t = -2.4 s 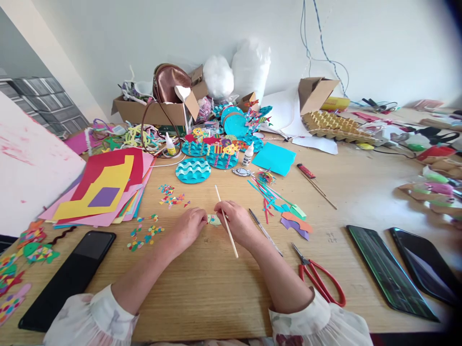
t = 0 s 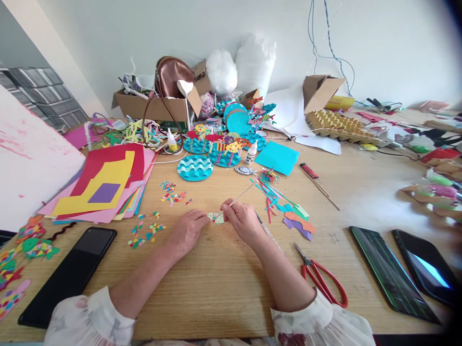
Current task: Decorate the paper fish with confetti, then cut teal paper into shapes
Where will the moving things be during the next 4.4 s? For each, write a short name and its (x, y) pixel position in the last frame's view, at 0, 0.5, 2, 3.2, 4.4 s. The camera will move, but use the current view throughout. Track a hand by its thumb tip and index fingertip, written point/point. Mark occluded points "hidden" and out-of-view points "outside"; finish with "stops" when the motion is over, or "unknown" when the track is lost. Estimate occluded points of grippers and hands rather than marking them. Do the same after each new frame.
thin wooden stick: (234, 203) (234, 202) (255, 209) stops
left hand: (202, 223)/(215, 223) (205, 224)/(216, 224) (129, 233)/(138, 230) (137, 224)/(134, 227) (142, 228)/(144, 229)
right hand: (223, 205)/(224, 218) (222, 206)/(221, 218) (232, 201)/(227, 199) stops

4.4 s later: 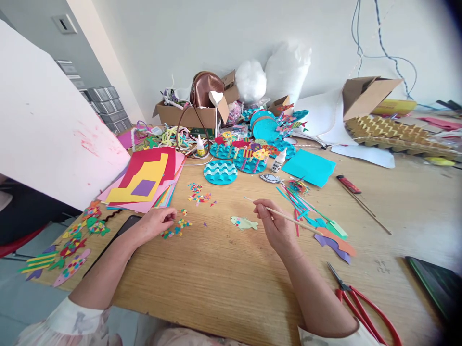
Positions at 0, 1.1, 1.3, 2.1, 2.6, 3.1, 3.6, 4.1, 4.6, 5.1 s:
thin wooden stick: (283, 216) (284, 215) (273, 223) (254, 226) (253, 226) (256, 227) (253, 233) (249, 233) stops
left hand: (172, 221)/(174, 222) (178, 209)/(177, 212) (199, 209)/(196, 212) (244, 215)/(240, 217) (245, 215)/(241, 217) (225, 218)/(230, 220) (225, 226)/(234, 226) stops
right hand: (259, 207)/(253, 206) (261, 206)/(254, 204) (258, 206)/(251, 204) (245, 215)/(241, 215) (245, 216)/(240, 217) (248, 217)/(243, 218) (249, 224)/(242, 226) (247, 225)/(239, 225) (245, 224)/(239, 225) (246, 218)/(240, 219)

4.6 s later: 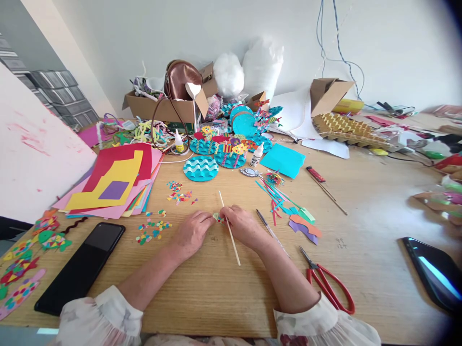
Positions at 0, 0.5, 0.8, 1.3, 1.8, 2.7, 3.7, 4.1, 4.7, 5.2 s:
thin wooden stick: (230, 228) (231, 225) (254, 196) (238, 203) (238, 203) (240, 202) (251, 214) (252, 214) (259, 210) (256, 222)
left hand: (208, 224)/(217, 221) (208, 224)/(218, 222) (208, 224)/(217, 223) (208, 225)/(218, 223) (209, 226)/(219, 223) (218, 231)/(226, 226) (214, 225)/(224, 225) (216, 227)/(223, 225) (210, 222)/(223, 222) (160, 212)/(165, 212)
right hand: (227, 219)/(221, 220) (227, 213)/(221, 215) (239, 202)/(237, 216) (227, 208)/(229, 219) (227, 208)/(229, 221) (228, 207)/(231, 219) (236, 218)/(233, 227) (237, 215)/(233, 223) (241, 211)/(239, 224) (241, 208)/(235, 207)

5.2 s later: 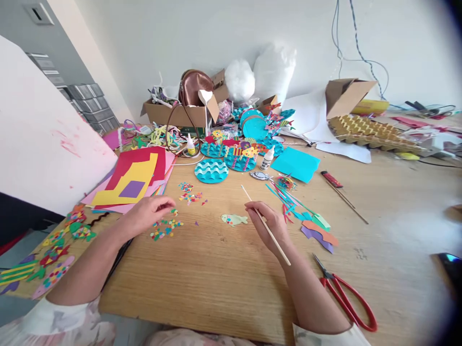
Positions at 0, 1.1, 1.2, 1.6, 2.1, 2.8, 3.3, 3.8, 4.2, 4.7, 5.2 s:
thin wooden stick: (266, 225) (267, 227) (267, 228) (268, 226) (246, 232) (248, 228) (249, 227) (246, 227) (241, 226) stops
small green confetti dot: hidden hidden hidden hidden (222, 216) (232, 215) (234, 214) hidden hidden hidden hidden
left hand: (173, 210)/(177, 210) (152, 237)/(155, 241) (151, 237)/(154, 241) (156, 232)/(156, 238) (221, 219)/(219, 217) (232, 219)/(235, 216) (231, 217)/(235, 220) (219, 219)/(224, 221) (217, 222)/(225, 224) stops
right hand: (251, 210)/(244, 209) (250, 212)/(244, 213) (250, 212)/(244, 212) (252, 210)/(243, 209) (231, 222)/(226, 216) (237, 219)/(231, 215) (238, 218)/(234, 213) (240, 217)/(234, 215) (237, 217)/(231, 217) stops

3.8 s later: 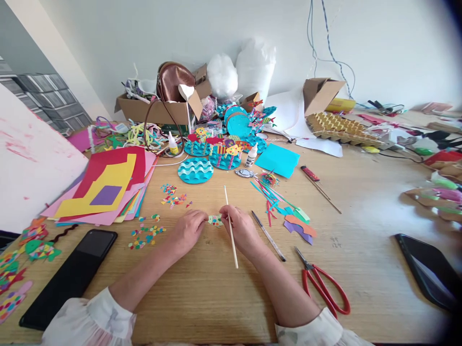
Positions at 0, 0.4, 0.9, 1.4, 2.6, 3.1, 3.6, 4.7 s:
thin wooden stick: (231, 227) (226, 226) (226, 226) (223, 224) (239, 208) (239, 208) (240, 208) (246, 208)
right hand: (225, 217)/(219, 216) (223, 218)/(217, 218) (223, 219)/(216, 218) (222, 217)/(216, 218) (225, 213)/(225, 224) (226, 212)/(226, 225) stops

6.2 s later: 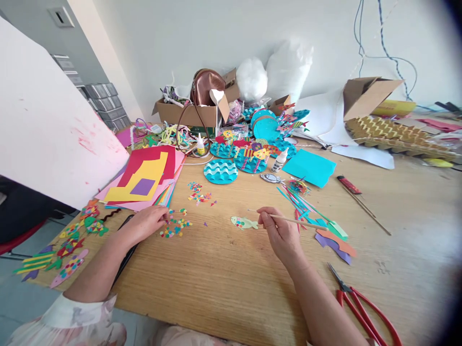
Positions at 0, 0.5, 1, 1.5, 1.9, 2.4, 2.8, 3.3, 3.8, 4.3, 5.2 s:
thin wooden stick: (289, 220) (289, 219) (290, 219) (290, 219) (288, 219) (289, 219) (272, 234) (256, 235) (253, 233) (255, 231) (249, 229)
left hand: (163, 220)/(168, 222) (165, 219)/(166, 223) (164, 216)/(166, 221) (160, 228)/(163, 234) (159, 233)/(164, 237) (160, 232)/(161, 238) (189, 227)/(189, 230) (234, 219)/(233, 218) (242, 218)/(242, 220) (240, 218)/(242, 219) (226, 224)/(236, 222)
right hand: (263, 214)/(256, 217) (264, 213)/(257, 216) (265, 214)/(258, 216) (266, 213)/(259, 215) (264, 214)/(257, 217) (264, 214)/(257, 216) (257, 215)/(251, 215) (244, 222)/(240, 220) (247, 220)/(242, 218) (250, 219)/(245, 216) (247, 220)/(240, 219)

